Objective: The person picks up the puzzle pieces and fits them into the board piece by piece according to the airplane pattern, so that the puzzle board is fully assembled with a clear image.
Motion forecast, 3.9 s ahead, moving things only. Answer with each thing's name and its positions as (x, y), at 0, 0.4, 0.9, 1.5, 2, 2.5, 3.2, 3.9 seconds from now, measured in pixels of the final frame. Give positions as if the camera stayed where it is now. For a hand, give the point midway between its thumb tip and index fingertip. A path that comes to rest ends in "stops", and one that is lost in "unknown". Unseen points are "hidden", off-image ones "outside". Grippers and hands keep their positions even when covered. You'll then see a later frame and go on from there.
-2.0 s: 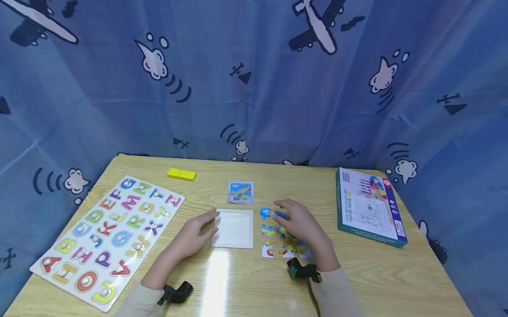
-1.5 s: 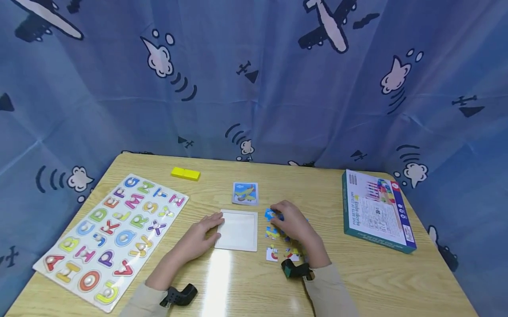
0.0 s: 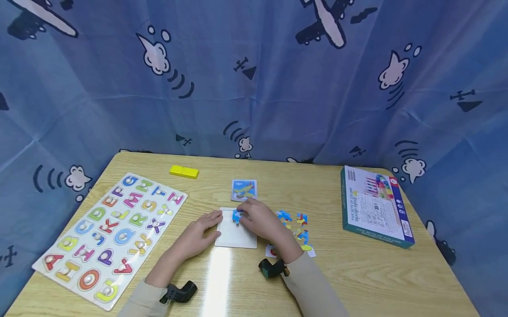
blue puzzle piece with cloud: (237, 217) (227, 215) stops
right hand: (247, 213) (238, 212) (236, 213) (237, 214) (237, 214) (269, 208) (294, 213) (292, 215)

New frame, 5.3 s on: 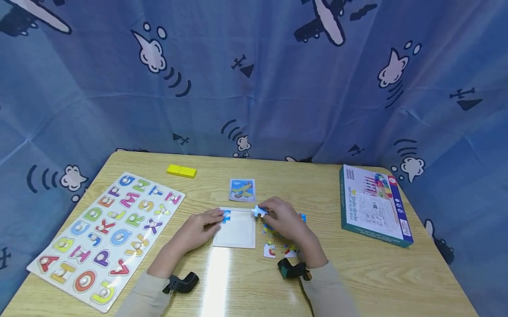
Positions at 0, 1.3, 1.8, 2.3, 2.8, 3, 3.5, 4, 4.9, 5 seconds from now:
blue sky puzzle piece: (259, 211) (236, 215) stops
right hand: (268, 211) (245, 213) (245, 214) (245, 213) (245, 213) (245, 213) (251, 215) (292, 209) (308, 217) (308, 217)

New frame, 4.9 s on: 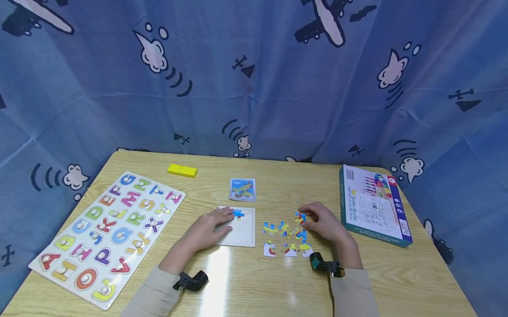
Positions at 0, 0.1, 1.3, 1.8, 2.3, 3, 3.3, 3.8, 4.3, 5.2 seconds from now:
puzzle piece with red airplane tail: (301, 217) (301, 217) (278, 215) (254, 212) (247, 215) stops
right hand: (308, 217) (308, 217) (285, 213) (262, 211) (254, 213) (255, 215) (255, 216) (255, 216) (257, 216) (279, 229)

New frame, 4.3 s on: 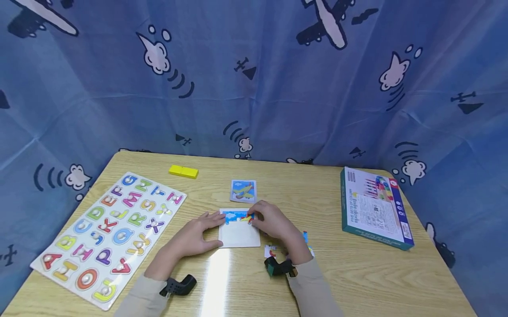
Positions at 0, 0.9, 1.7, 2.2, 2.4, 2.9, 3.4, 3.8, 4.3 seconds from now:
blue and yellow edge puzzle piece: hidden (270, 230) (269, 228) (262, 229) (253, 229) (231, 227) (228, 226) stops
right hand: (258, 218) (280, 230) (278, 229) (270, 229) (262, 229) (241, 226) stops

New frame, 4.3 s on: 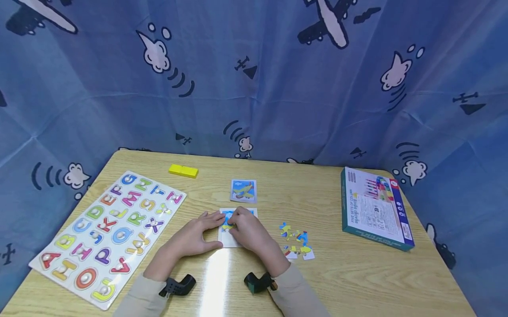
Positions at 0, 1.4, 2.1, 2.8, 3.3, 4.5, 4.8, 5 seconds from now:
yellow airplane body puzzle piece: (286, 229) hidden (286, 230) (286, 227) (278, 225) (238, 227) stops
right hand: (238, 225) (277, 219) (296, 228) (296, 227) (288, 225) (248, 224) stops

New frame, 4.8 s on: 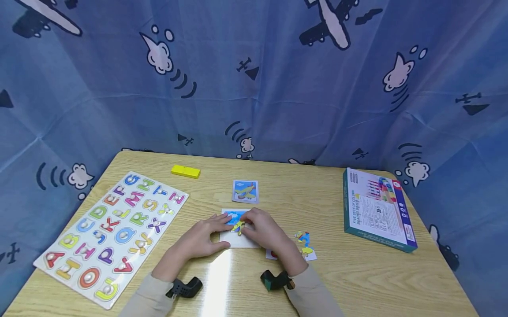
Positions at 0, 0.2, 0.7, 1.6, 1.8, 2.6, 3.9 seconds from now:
right hand: (249, 225) (249, 224) (249, 226) (252, 222) (259, 218) (304, 224) (313, 235)

